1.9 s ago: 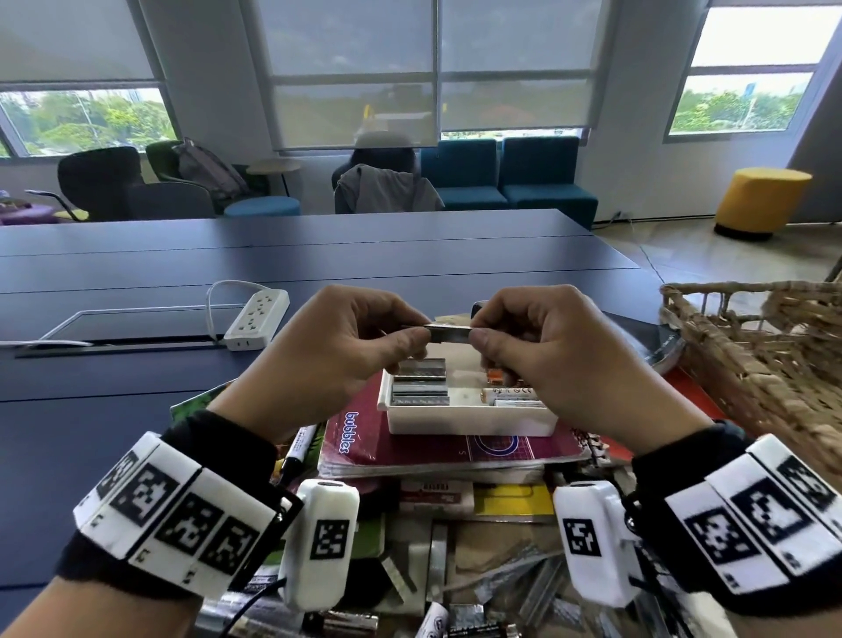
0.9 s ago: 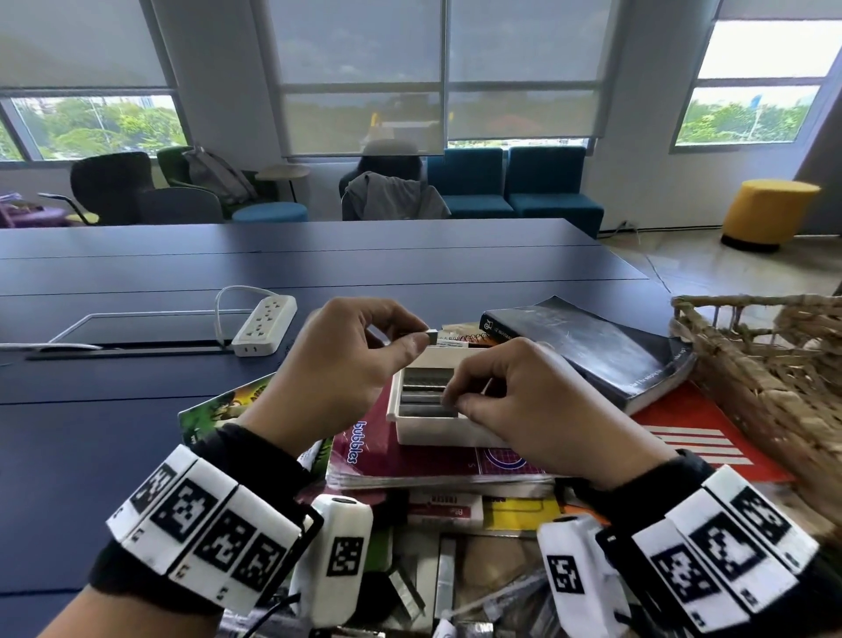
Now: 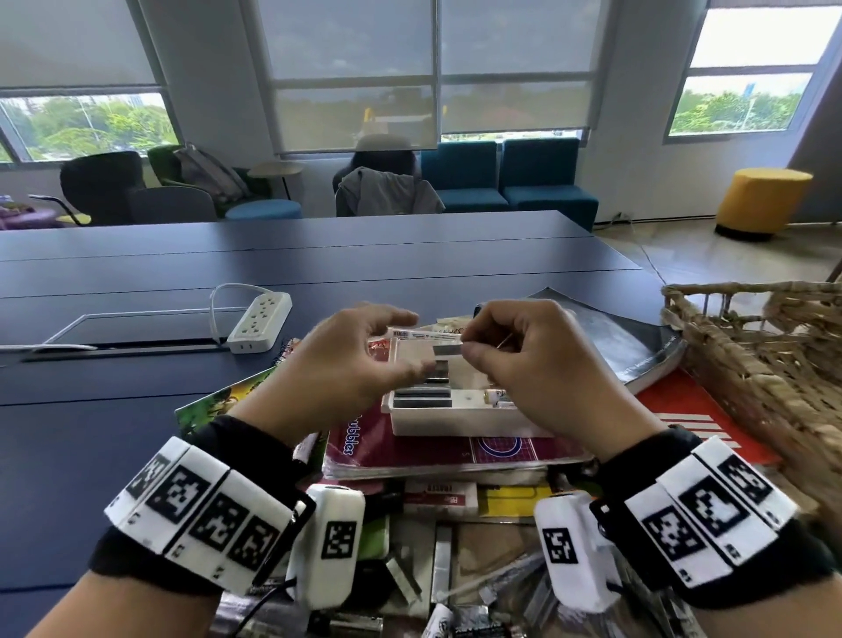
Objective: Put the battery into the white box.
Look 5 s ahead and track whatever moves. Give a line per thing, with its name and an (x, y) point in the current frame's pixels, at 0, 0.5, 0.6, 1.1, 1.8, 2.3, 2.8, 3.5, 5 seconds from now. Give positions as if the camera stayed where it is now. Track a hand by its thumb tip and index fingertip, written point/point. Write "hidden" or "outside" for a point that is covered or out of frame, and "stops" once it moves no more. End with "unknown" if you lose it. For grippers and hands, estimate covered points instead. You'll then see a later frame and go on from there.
silver staple strip: (447, 350) (422, 367) stops
thin white stick: (489, 575) (489, 575) (489, 575) (489, 575) (489, 575) (489, 575) (489, 575) hidden (523, 481)
left hand: (444, 367)/(426, 317) (445, 400)/(423, 335) (444, 401)/(422, 333) (444, 401)/(421, 332) (445, 402)/(421, 332) (449, 411)/(426, 338) (451, 403)/(447, 330) (477, 373)/(471, 372) (513, 539)/(500, 536)
right hand: (463, 344)/(466, 354) (443, 355)/(438, 352) (443, 367)/(430, 364) (450, 367)/(428, 368) (459, 359)/(432, 365) (480, 460)/(489, 461) (502, 569)/(501, 572) (494, 476)/(511, 483) (524, 428)/(544, 447)

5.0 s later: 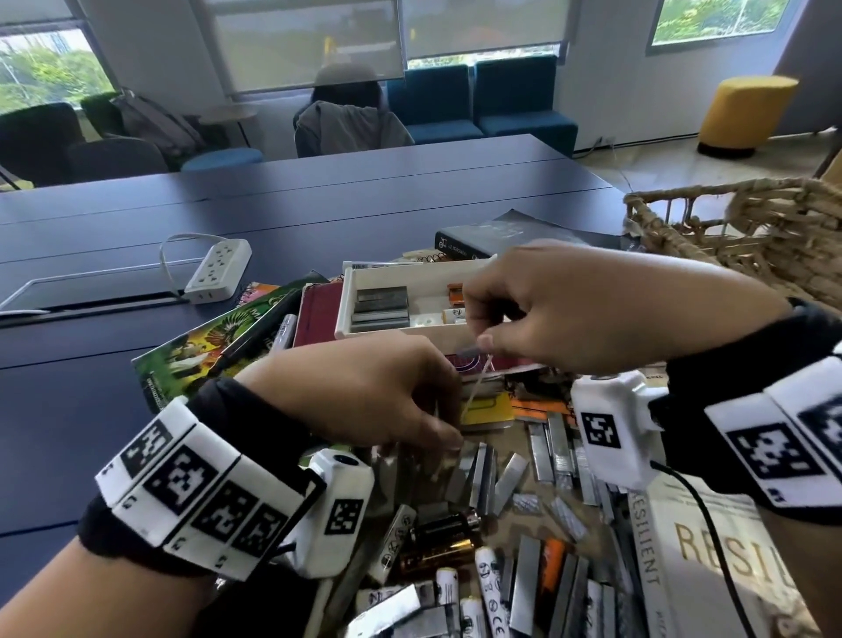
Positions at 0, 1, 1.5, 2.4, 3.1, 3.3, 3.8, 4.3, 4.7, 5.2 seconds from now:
silver staple strip: hidden (433, 281) (430, 283) hidden (414, 217) (398, 223) (389, 283) (376, 289) hidden hidden
silver staple strip: hidden hidden hidden hidden (358, 244) (359, 267) (363, 269) (368, 262) (387, 304) hidden
thin white stick: (475, 387) (436, 424) stops
left hand: (467, 440)/(456, 440) (466, 438)/(441, 428) (472, 458)/(444, 455) (476, 416)/(473, 425) (353, 251)/(352, 230) (354, 262)/(356, 244) (350, 269)/(357, 256) (361, 261)/(367, 255) (382, 301)/(397, 306) (377, 321)/(396, 327)
right hand: (473, 336)/(491, 351) (445, 276)/(449, 288) (442, 278)/(446, 288) (452, 250)/(455, 260) (429, 220)/(430, 228) (412, 228)/(415, 235) (407, 280)/(400, 283) (426, 270)/(402, 280) (444, 258)/(422, 262) (445, 256)/(421, 262)

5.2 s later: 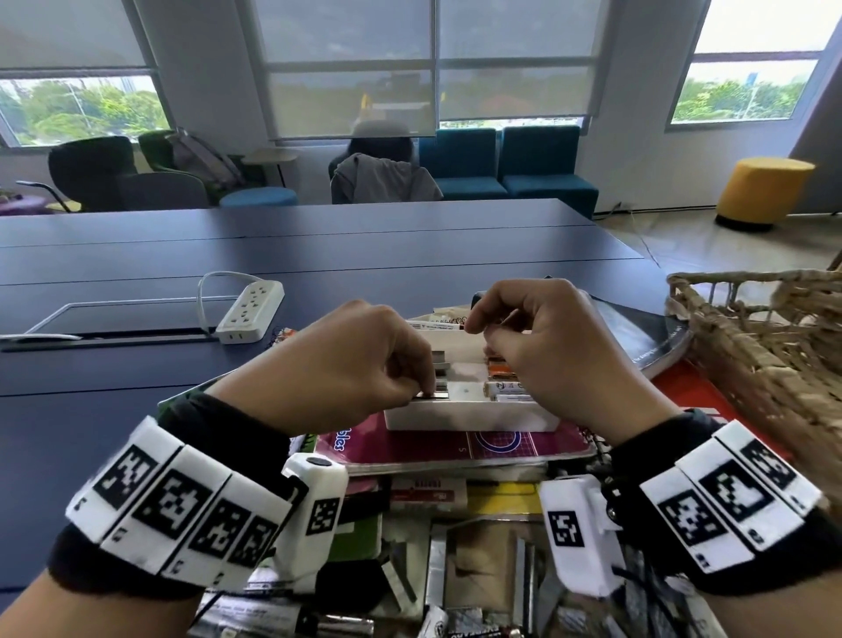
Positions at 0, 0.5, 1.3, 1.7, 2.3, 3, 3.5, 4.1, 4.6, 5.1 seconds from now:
silver staple strip: hidden hidden hidden hidden hidden hidden hidden (522, 358) (499, 298) (472, 313)
silver staple strip: hidden hidden hidden hidden hidden (549, 605) (549, 605) (542, 499) (537, 412) (419, 310)
left hand: (418, 392)/(439, 401) (452, 398)/(455, 402) (482, 420)/(464, 428) (485, 423)/(470, 433) (491, 441)/(475, 450) (490, 441)/(474, 455) (541, 512)/(507, 514) (563, 587)/(531, 558) (540, 430)/(510, 432) (420, 322)/(412, 316)
right hand: (492, 329)/(469, 335) (467, 384)/(466, 394) (503, 585)/(485, 571) (490, 582)/(497, 564) (510, 615)/(497, 577) (491, 527)/(516, 491) (495, 364)/(514, 369) (488, 334)/(510, 339) (490, 299)/(506, 311) (470, 322)/(474, 319)

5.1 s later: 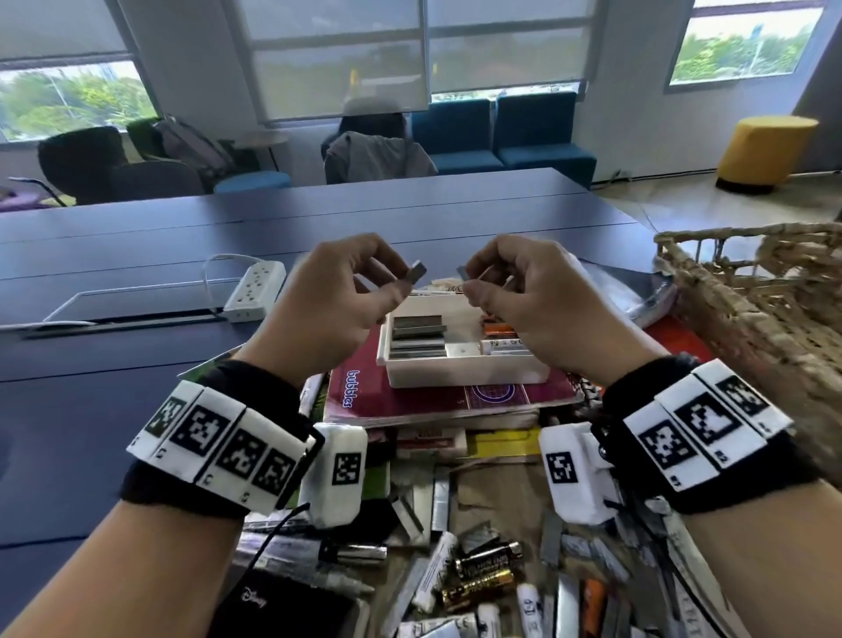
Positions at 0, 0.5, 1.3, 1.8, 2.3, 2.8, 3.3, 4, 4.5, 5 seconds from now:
silver staple strip: (464, 275) (460, 280) (458, 292) (457, 296) (446, 295) (423, 320) (428, 326) stops
silver staple strip: (414, 274) (424, 307) (424, 322) (422, 326) (422, 326) (422, 326) hidden hidden hidden hidden
left hand: (416, 286)/(409, 280) (418, 311)/(419, 306) (409, 309)/(426, 312) (410, 310)/(425, 300) (402, 312)/(406, 290) (404, 313)/(411, 294) stops
right hand: (463, 284)/(467, 281) (464, 294)/(459, 280) (463, 306)/(454, 292) (460, 312)/(458, 294) (457, 300)/(445, 298) (438, 301)/(421, 298) (448, 311)/(423, 299) (475, 320)/(436, 310) (479, 327)/(434, 308) (476, 321)/(433, 310)

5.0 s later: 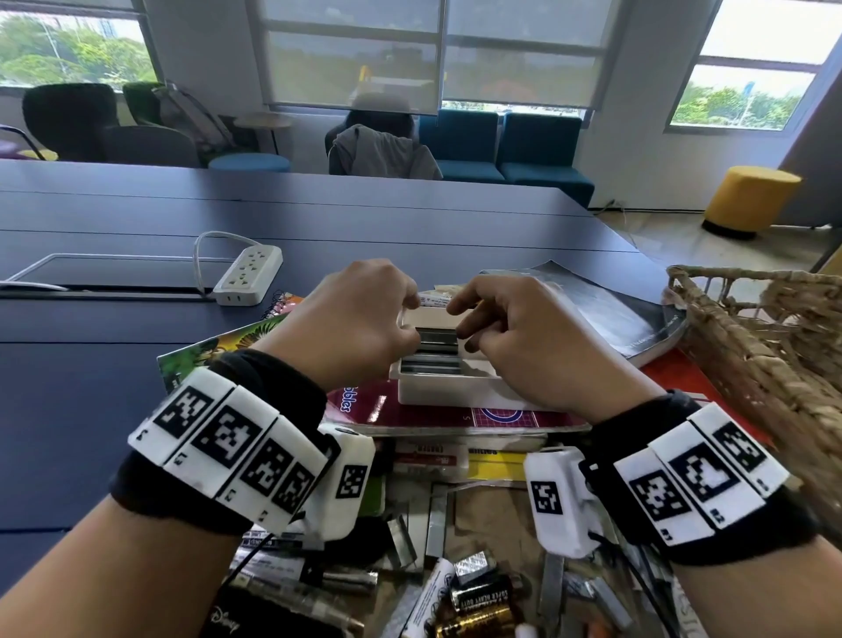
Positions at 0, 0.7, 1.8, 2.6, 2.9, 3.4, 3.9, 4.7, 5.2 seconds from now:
thin white stick: (484, 484) (484, 484) (438, 442) (488, 296) (489, 300) (490, 306) hidden hidden hidden
left hand: (419, 319)/(427, 300) (466, 347)/(460, 354) (474, 368)/(462, 374) (443, 284)/(449, 308) (423, 324)/(443, 311) (417, 332)/(444, 311) (424, 331)/(443, 323) stops
right hand: (490, 334)/(446, 318) (471, 444)/(496, 442) (477, 454)/(504, 454) (540, 288)/(535, 296) (543, 297)/(540, 310) (508, 290)/(504, 301) (518, 298)/(505, 300) (536, 309)/(521, 305) (533, 315)/(522, 314)

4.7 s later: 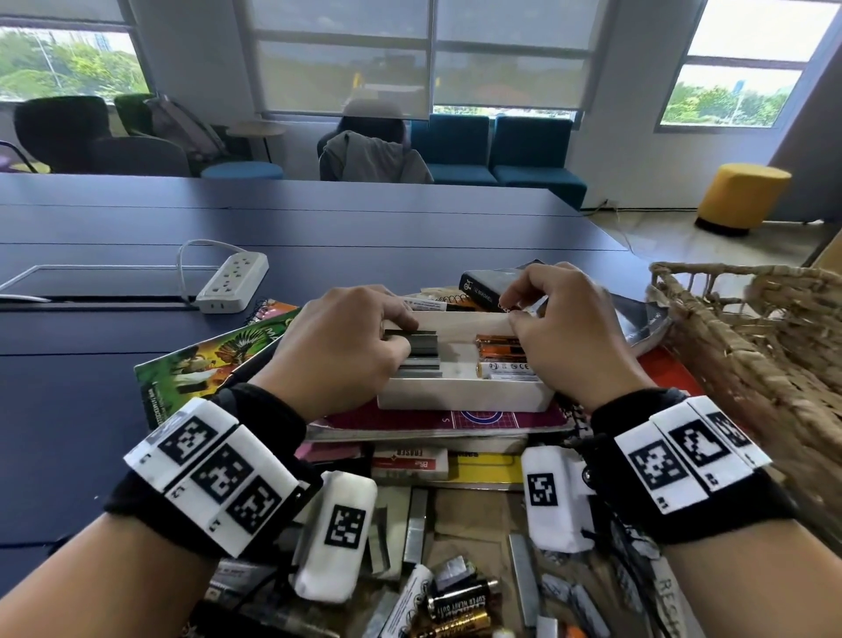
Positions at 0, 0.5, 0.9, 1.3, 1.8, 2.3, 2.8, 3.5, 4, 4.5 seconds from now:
black battery: (462, 601) (462, 601) (462, 601) (462, 601) (462, 601) (462, 601) (460, 601) (467, 327) (463, 290) (499, 320)
left hand: (403, 334)/(422, 329) (403, 333)/(423, 327) (403, 333)/(420, 329) (407, 335)/(424, 331) (420, 298)/(446, 289) (466, 380)/(455, 399) (467, 384)/(456, 401) (452, 298)/(449, 306) (446, 308)/(455, 296) (462, 317)/(464, 306)
right hand: (516, 308)/(500, 305) (513, 315)/(501, 313) (507, 307)/(500, 315) (508, 313)/(501, 316) (510, 269)/(499, 273) (449, 550)/(459, 530) outside/(473, 582) (468, 362)/(485, 356) (473, 293)/(474, 283) (496, 299)/(497, 280)

